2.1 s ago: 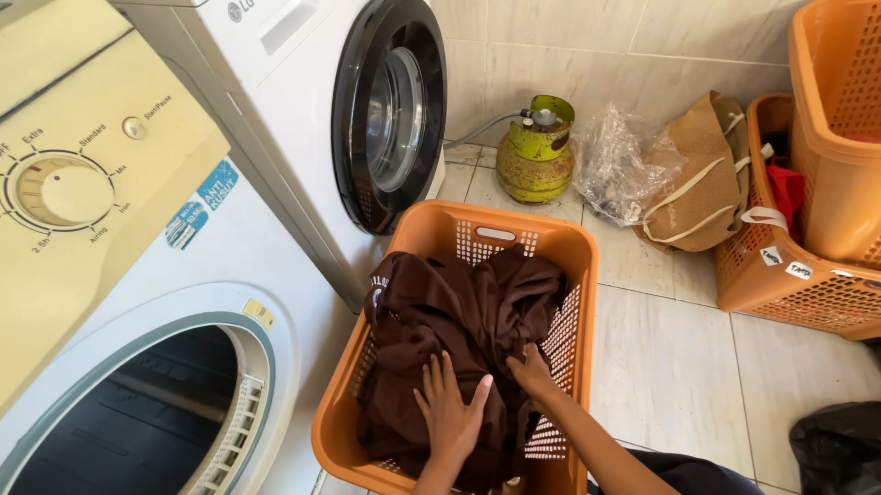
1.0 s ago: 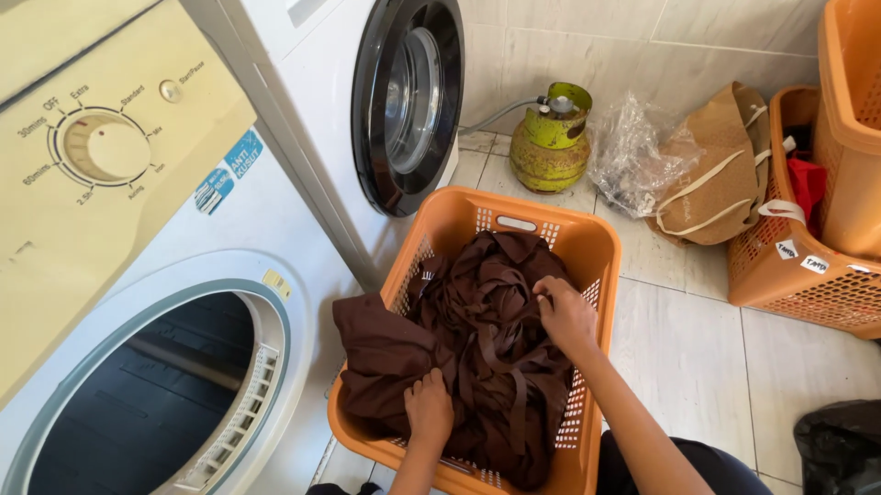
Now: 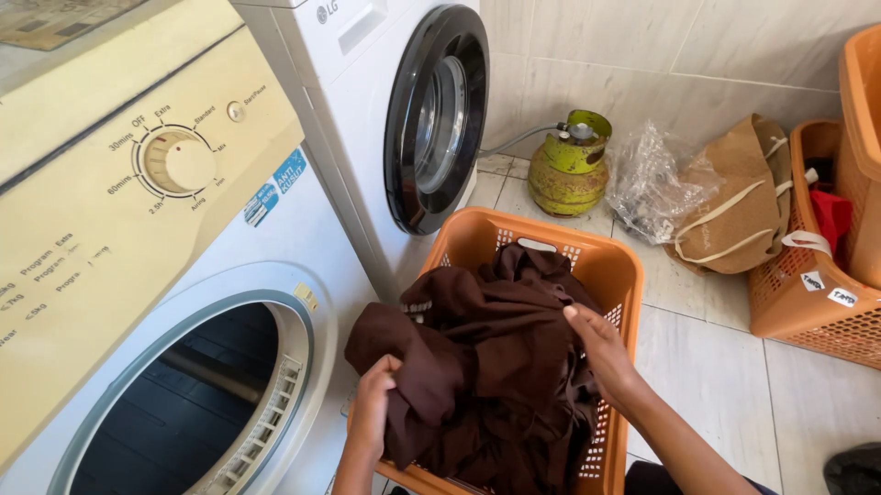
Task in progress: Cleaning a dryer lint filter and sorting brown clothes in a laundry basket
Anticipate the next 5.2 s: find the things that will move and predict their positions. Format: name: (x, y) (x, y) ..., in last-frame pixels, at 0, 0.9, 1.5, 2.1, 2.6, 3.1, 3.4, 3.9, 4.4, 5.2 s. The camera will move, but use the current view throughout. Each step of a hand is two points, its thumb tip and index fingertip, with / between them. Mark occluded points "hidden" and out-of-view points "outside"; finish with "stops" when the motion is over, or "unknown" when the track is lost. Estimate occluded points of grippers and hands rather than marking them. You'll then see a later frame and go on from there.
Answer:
tangled bundle of brown clothes: (489, 368) (502, 366) (500, 366) (494, 361) (492, 361) (514, 344) (508, 357) (488, 358) (504, 354) (499, 364)
left hand: (386, 379)/(401, 370) (445, 374)/(454, 336) (491, 358)/(487, 338) (507, 351)/(508, 346) (482, 350)/(483, 346) (483, 310)/(490, 304) (483, 338)/(479, 327) (497, 414)/(481, 373) (477, 323)/(482, 321) (509, 416)/(508, 421)
right hand: (566, 312)/(551, 322) (533, 385)/(527, 340) (552, 303)/(562, 268) (528, 372)/(521, 341) (519, 360)/(519, 348) (587, 297)/(585, 293) (583, 308)/(581, 288) (527, 416)/(521, 380) (539, 358)/(544, 351) (541, 397)/(577, 327)

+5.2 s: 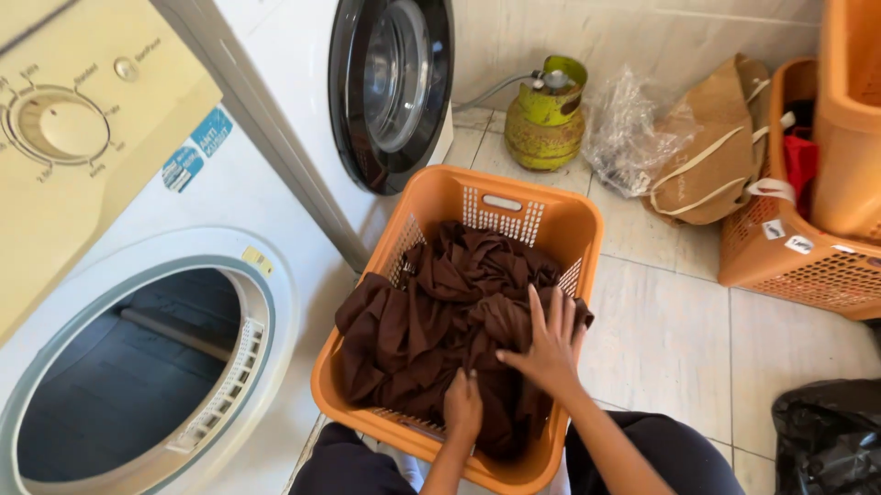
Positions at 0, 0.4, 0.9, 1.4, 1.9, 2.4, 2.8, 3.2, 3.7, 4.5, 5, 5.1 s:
tangled bundle of brown clothes: (461, 333) (480, 357) (474, 355) (466, 353) (464, 374) (471, 357) (478, 353) (471, 344) (459, 336) (452, 327) (466, 343) (467, 341)
left hand: (472, 380)/(472, 385) (439, 316)/(435, 349) (402, 378)/(394, 381) (500, 442)/(487, 447) (469, 465)/(465, 474) (483, 390)/(462, 370) (499, 393)/(480, 353) (496, 376)/(477, 352) (478, 347)/(479, 350) (430, 313)/(427, 289) (473, 364)/(469, 359) (472, 360)/(468, 358)
right hand: (499, 362)/(533, 296) (584, 279)/(576, 250) (529, 248)/(532, 207) (461, 377)/(461, 338) (483, 308)/(503, 329) (509, 310)/(513, 326) (527, 302)/(542, 281) (584, 288)/(583, 270) (473, 310)/(478, 263) (522, 215)/(541, 245) (492, 355)/(494, 324) (494, 362)/(495, 327)

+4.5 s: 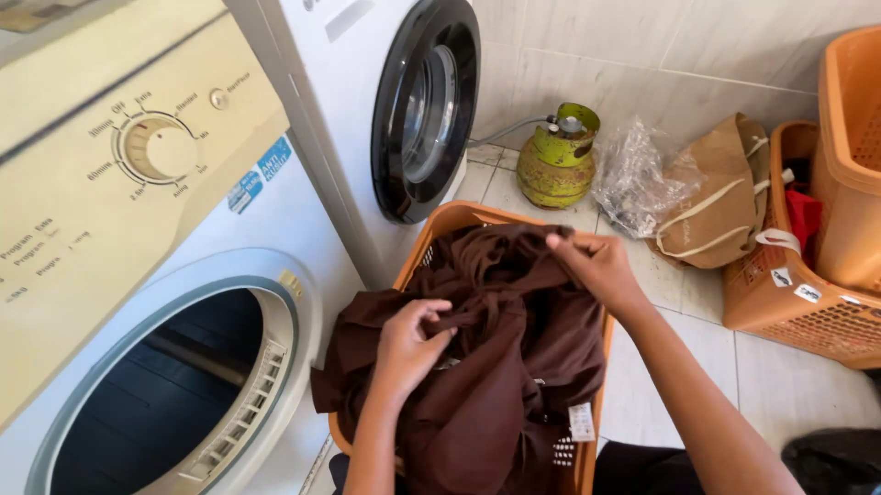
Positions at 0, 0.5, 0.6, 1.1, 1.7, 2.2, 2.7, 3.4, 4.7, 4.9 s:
left hand: (458, 336)/(455, 312) (486, 387)/(481, 382) (486, 383)/(482, 381) (488, 371)/(469, 327) (456, 298)/(458, 299) (498, 343)/(482, 331) (521, 397)/(506, 375) (521, 382)/(507, 381) (477, 338)/(486, 314) (495, 349)/(503, 320)
right hand: (550, 246)/(567, 275) (506, 379)/(508, 348) (507, 386)/(508, 351) (504, 351)/(501, 333) (507, 349)/(494, 316) (529, 342)/(517, 310) (541, 351)/(537, 338) (514, 350)/(519, 337) (551, 356)/(540, 346) (506, 364)/(504, 307)

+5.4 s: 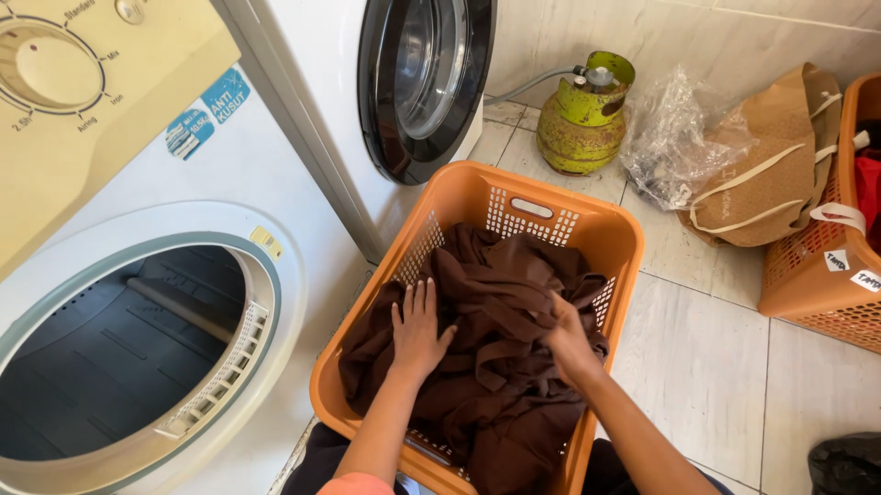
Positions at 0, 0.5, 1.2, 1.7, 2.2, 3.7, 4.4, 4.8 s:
tangled bundle of brown clothes: (479, 348) (478, 352) (478, 350) (502, 401) (494, 369) (477, 359) (476, 350) (479, 350)
left hand: (450, 329)/(429, 283) (411, 278)/(408, 271) (467, 404)/(460, 400) (462, 386)/(467, 396) (395, 427)/(391, 447) (507, 437)/(475, 375) (419, 333)/(432, 315) (494, 448)/(484, 409)
right hand: (521, 324)/(525, 280) (559, 303)/(561, 265) (493, 494)/(510, 414) (659, 376)/(639, 345) (640, 197)/(644, 196) (546, 313)/(525, 311) (525, 395)/(530, 377) (517, 428)/(517, 424)

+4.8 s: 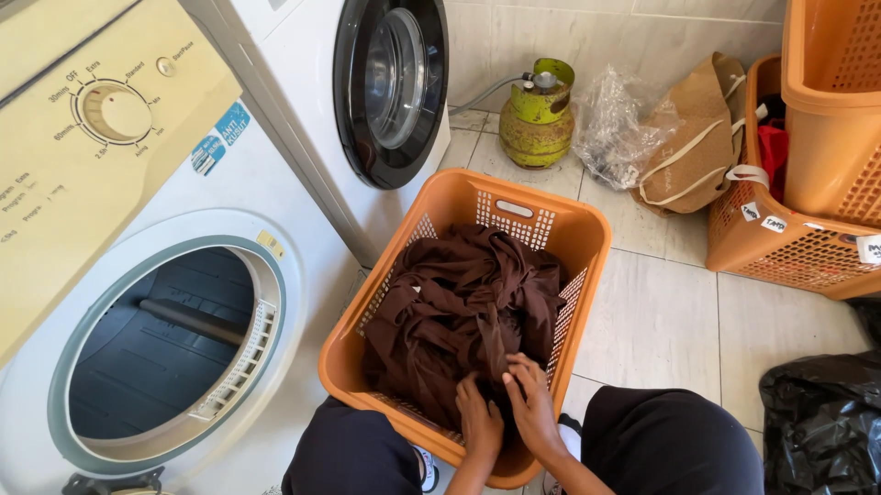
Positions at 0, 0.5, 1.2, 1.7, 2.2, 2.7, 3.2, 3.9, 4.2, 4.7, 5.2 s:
left hand: (487, 408)/(475, 376) (465, 356)/(460, 340) (435, 325)/(429, 298) (453, 295)/(456, 297) (479, 316)/(470, 299) (445, 277)/(456, 289) (446, 282)/(458, 301) (444, 294)/(452, 291) (472, 317)/(468, 313) (471, 318)/(466, 323) (463, 316)/(472, 315)
right hand: (501, 380)/(501, 378) (514, 304)/(505, 312) (516, 233)/(513, 233) (468, 259)/(462, 239) (476, 261)/(478, 231) (489, 328)/(484, 303) (474, 268)/(473, 248) (476, 294)/(471, 287) (474, 293)/(467, 277) (493, 276)/(496, 275) (517, 265)/(511, 266)

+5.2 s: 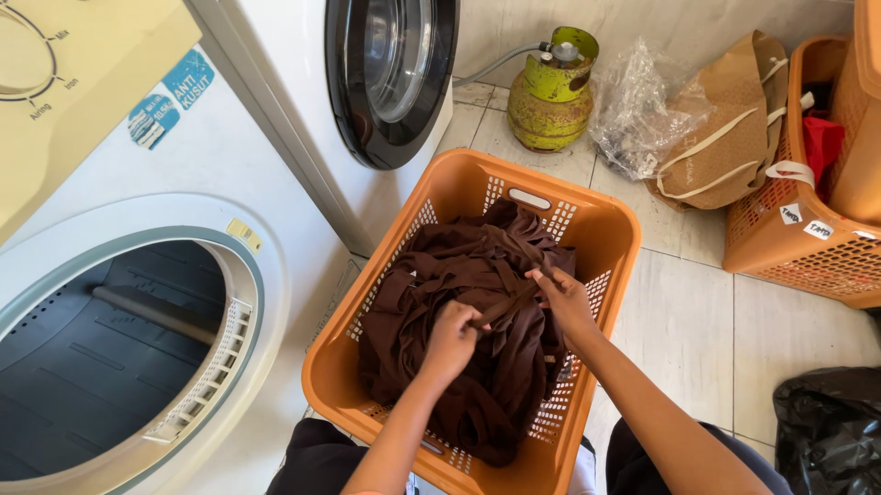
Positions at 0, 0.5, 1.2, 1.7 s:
left hand: (472, 329)/(483, 329) (431, 306)/(426, 300) (502, 326)/(480, 297) (491, 313)/(483, 320)
right hand: (535, 273)/(528, 273) (540, 271)/(533, 274) (483, 294)/(491, 261) (481, 291)/(501, 254)

